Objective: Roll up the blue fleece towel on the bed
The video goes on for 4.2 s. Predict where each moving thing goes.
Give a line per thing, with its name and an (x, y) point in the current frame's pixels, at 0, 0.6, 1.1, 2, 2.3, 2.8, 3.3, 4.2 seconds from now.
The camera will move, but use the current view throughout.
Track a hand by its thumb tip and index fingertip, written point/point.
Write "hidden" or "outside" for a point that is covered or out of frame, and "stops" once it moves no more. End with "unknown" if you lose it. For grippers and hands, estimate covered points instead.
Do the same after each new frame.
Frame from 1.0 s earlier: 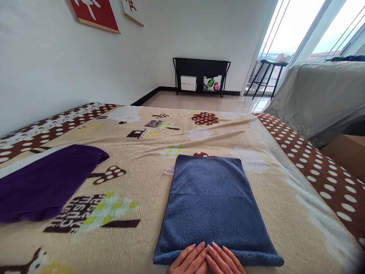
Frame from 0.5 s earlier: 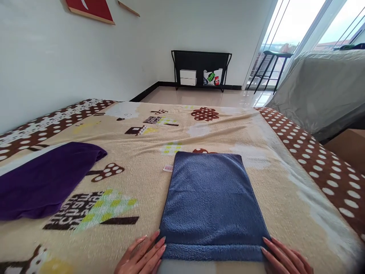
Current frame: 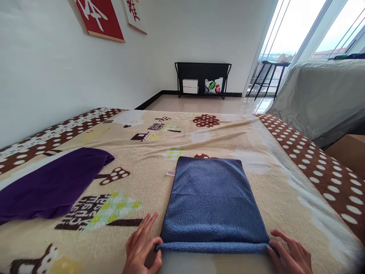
left hand: (157, 247)/(160, 245) (202, 244)/(214, 234) (193, 247)/(204, 236) (177, 240)/(182, 224) (193, 247)/(204, 235) (180, 239)/(185, 228) (190, 241)/(199, 230) (177, 228)/(179, 212)

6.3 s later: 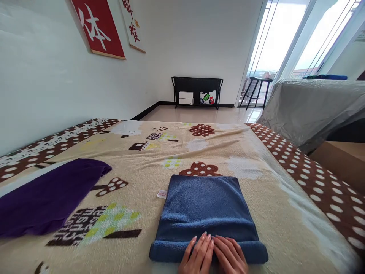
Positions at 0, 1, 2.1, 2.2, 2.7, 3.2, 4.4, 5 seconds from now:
left hand: (204, 256)/(213, 244) (170, 241)/(174, 225) (160, 259)/(177, 243) (162, 253)/(177, 239) (164, 239)/(175, 239) (202, 248)/(207, 229) (167, 241)/(172, 225) (172, 188)/(173, 186)
right hand: (225, 257)/(210, 246) (245, 246)/(245, 225) (254, 263)/(246, 246) (250, 257)/(243, 242) (248, 237)/(240, 239) (217, 244)/(205, 228) (256, 241)/(253, 221) (234, 186)/(233, 183)

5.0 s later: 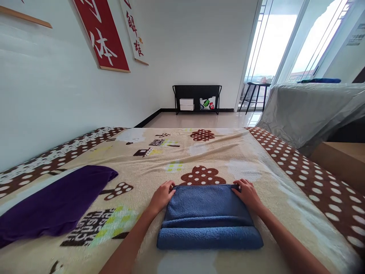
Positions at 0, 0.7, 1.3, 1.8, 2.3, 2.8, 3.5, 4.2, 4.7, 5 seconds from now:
blue fleece towel: (208, 218) (208, 217) (207, 218) (207, 216) (207, 215) (206, 216) (206, 215) (207, 227) (206, 223) (206, 222)
left hand: (174, 190)/(176, 188) (174, 188)/(176, 188) (174, 184)/(176, 186) (174, 181)/(175, 182) (190, 207)/(200, 206) (171, 233)/(173, 217) (169, 249)/(182, 232) (169, 247)/(179, 243) (184, 236)/(185, 217) (205, 227)/(209, 210)
right hand: (234, 188)/(233, 185) (236, 186)/(233, 185) (236, 185)/(233, 182) (236, 184)/(233, 181) (221, 205)/(216, 201) (241, 237)/(234, 217) (249, 247)/(241, 227) (246, 242)/(238, 242) (234, 238)/(234, 215) (210, 228)/(205, 211)

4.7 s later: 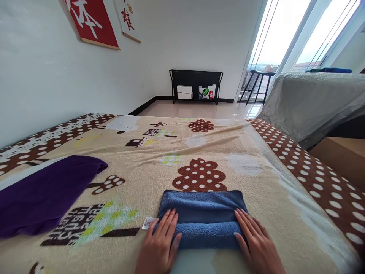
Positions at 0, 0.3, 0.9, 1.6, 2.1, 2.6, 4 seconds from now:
blue fleece towel: (204, 221) (204, 220) (204, 220) (205, 232) (205, 226) (204, 219) (203, 212)
left hand: (180, 235)/(181, 215) (204, 226)/(208, 207) (170, 228)/(176, 212) (159, 248)/(173, 237) (185, 242)/(189, 218) (168, 229)/(177, 212) (165, 222)/(173, 201)
right hand: (234, 236)/(235, 212) (208, 226)/(203, 208) (235, 227)/(234, 209) (251, 241)/(237, 238) (228, 246)/(227, 223) (244, 227)/(230, 208) (248, 222)/(232, 200)

